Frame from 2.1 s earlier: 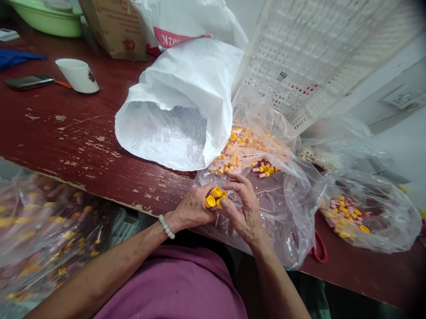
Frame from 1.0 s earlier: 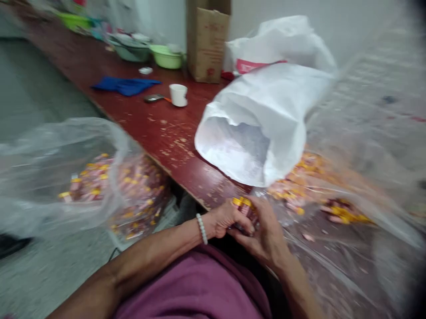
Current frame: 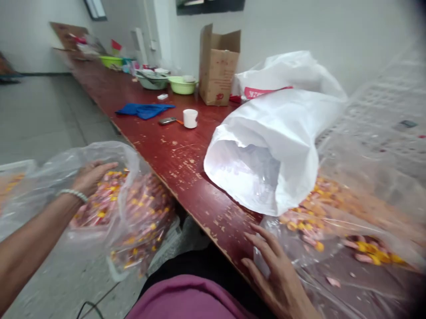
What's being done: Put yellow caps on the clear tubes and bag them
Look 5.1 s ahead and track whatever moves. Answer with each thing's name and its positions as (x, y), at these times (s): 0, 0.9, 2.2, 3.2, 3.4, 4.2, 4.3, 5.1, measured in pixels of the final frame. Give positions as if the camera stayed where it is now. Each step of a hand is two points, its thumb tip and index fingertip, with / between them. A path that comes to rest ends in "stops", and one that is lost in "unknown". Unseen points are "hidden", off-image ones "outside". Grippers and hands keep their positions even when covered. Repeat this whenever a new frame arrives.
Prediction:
bunch of clear tubes: hidden hidden (245, 188) (243, 191) (235, 183) (231, 187) (232, 187) (230, 201)
left hand: (119, 161)/(111, 162) (245, 163)/(227, 156) (247, 199)/(248, 181) (241, 199)/(245, 179) (240, 189)/(241, 177) (240, 185)/(237, 181) (242, 187)/(240, 182) (239, 213)/(237, 193)
right hand: (252, 259)/(248, 237) (249, 168)/(246, 165) (248, 191)/(247, 183) (250, 196)/(242, 185) (254, 189)/(256, 186) (244, 202)/(245, 196) (243, 199)/(250, 192) (234, 200)/(237, 195)

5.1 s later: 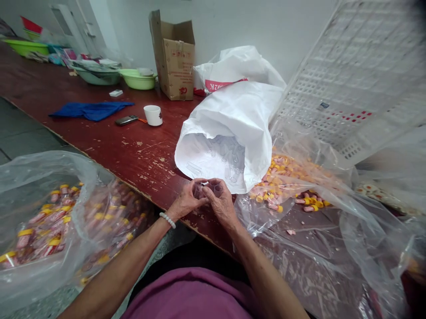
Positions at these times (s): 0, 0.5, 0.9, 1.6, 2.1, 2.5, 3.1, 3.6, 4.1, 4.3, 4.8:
bunch of clear tubes: (202, 190) (222, 195) (225, 199) (240, 214) (254, 222) (244, 212) (256, 221) (238, 207) (249, 214) (258, 222) (248, 214)
yellow cap with pink stem: hidden hidden hidden (305, 214) (258, 217) (250, 209) (260, 215) (244, 201) (255, 208) stops
yellow cap with pink stem: hidden hidden hidden hidden hidden (307, 213) (279, 218) (244, 207) (255, 217) (264, 229) (253, 218)
yellow cap with pink stem: hidden hidden hidden hidden hidden hidden hidden hidden (303, 203) (274, 211) (247, 206)
left hand: (212, 198)/(208, 181) (233, 201)/(230, 188) (238, 209)/(233, 195) (243, 223)/(251, 211) (247, 231)/(258, 218) (243, 225)/(250, 212) (251, 232)/(260, 220) (239, 221)/(244, 206) (245, 225)/(255, 212) (252, 230)/(263, 222) (242, 225)/(249, 217)
right hand: (205, 187)/(208, 183) (211, 202)/(225, 177) (317, 201)/(310, 196) (297, 213)/(296, 205) (281, 228)/(270, 216) (305, 215)/(298, 206) (280, 225)/(280, 216) (298, 210)/(294, 199) (301, 204)/(302, 202) (274, 216)/(276, 212) (286, 207)/(277, 200)

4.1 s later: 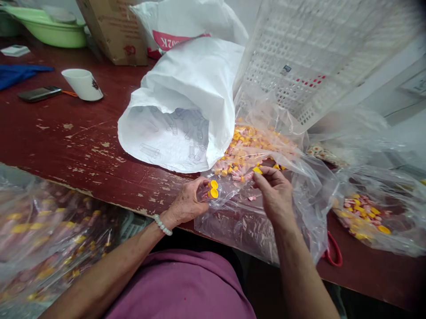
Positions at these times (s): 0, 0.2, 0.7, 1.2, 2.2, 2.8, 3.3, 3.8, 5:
bunch of clear tubes: (208, 191) (216, 197) (207, 191) (202, 189) (204, 204) outside hidden hidden hidden
yellow cap with pink stem: (214, 193) (222, 203) (213, 194) (208, 192) hidden hidden hidden hidden hidden
yellow cap with pink stem: (257, 172) (225, 185) (206, 184) (201, 183) hidden hidden hidden hidden hidden
left hand: (204, 203)/(214, 188) (210, 207)/(221, 196) (201, 204)/(208, 195) (199, 202)/(205, 192) (203, 214)/(209, 208) outside outside (147, 149)/(155, 148) (157, 156)/(165, 142)
right hand: (255, 173)/(257, 171) (225, 191)/(228, 187) (242, 179)/(235, 173) (264, 166)/(262, 164) (210, 163)/(210, 151) unknown

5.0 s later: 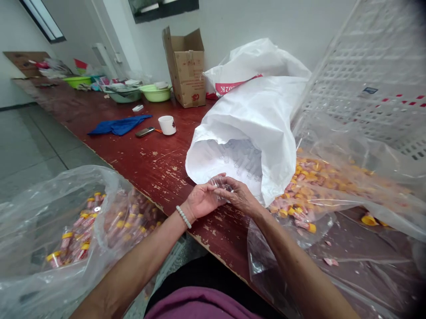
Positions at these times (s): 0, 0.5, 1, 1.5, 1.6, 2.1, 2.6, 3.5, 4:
bunch of clear tubes: (218, 186) (212, 191) (222, 197) (229, 198) (227, 194) (211, 188) (204, 184) (228, 201) (226, 204)
left hand: (218, 187)/(225, 174) (219, 203)/(226, 200) (224, 215)/(232, 204) (241, 206)/(237, 192) (240, 204)/(236, 192) (219, 188)/(220, 178) (215, 187)/(213, 176) (246, 211)/(237, 198) (245, 214)/(234, 200)
right hand: (217, 190)/(215, 184) (222, 197)/(219, 196) (239, 190)/(238, 170) (236, 188)/(238, 188) (235, 190)/(236, 189) (229, 182)/(224, 180) (238, 170)/(239, 166) (363, 224)/(351, 215) (331, 195)/(334, 190)

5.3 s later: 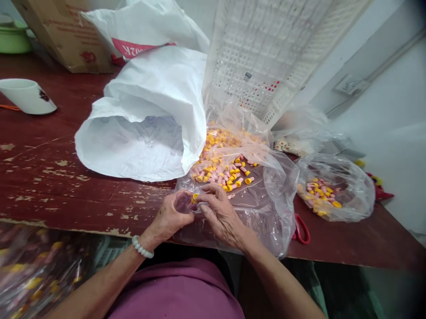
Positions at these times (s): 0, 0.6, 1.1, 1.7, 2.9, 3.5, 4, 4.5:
bunch of clear tubes: (187, 203) (186, 195) (192, 201) (185, 194) (199, 218) (184, 195) (197, 204) (189, 206)
yellow cap with pink stem: (195, 198) (195, 190) (193, 189) (192, 189) hidden hidden hidden hidden
yellow cap with pink stem: hidden (245, 176) (199, 197) (188, 192) hidden hidden hidden hidden
left hand: (195, 212)/(195, 198) (195, 205)/(194, 192) (198, 211)/(198, 200) (190, 204)/(191, 192) (200, 223)/(206, 217) (189, 206)/(191, 194) (196, 212)/(202, 201) (189, 222)/(193, 212)
right hand: (204, 206)/(195, 200) (239, 179)/(240, 172) (202, 205)/(207, 188) (245, 181)/(241, 177) (193, 183)/(195, 169) (229, 184)/(229, 183) (203, 193)/(200, 190) (223, 161)/(214, 155)

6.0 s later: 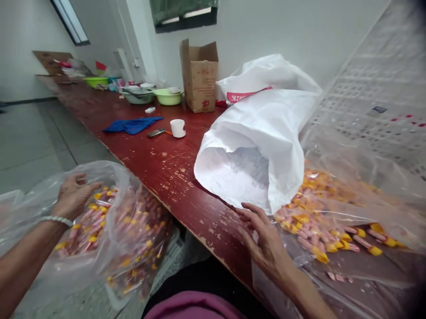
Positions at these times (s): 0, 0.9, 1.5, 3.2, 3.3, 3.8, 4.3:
bunch of clear tubes: hidden hidden hidden (230, 175) (231, 176) (240, 192) (242, 195)
right hand: (242, 225)/(234, 210) (238, 169)/(233, 167) (248, 177)/(243, 171) (229, 174)/(229, 174) (233, 173)/(234, 172) (230, 196)/(249, 180) (233, 198)/(250, 183)

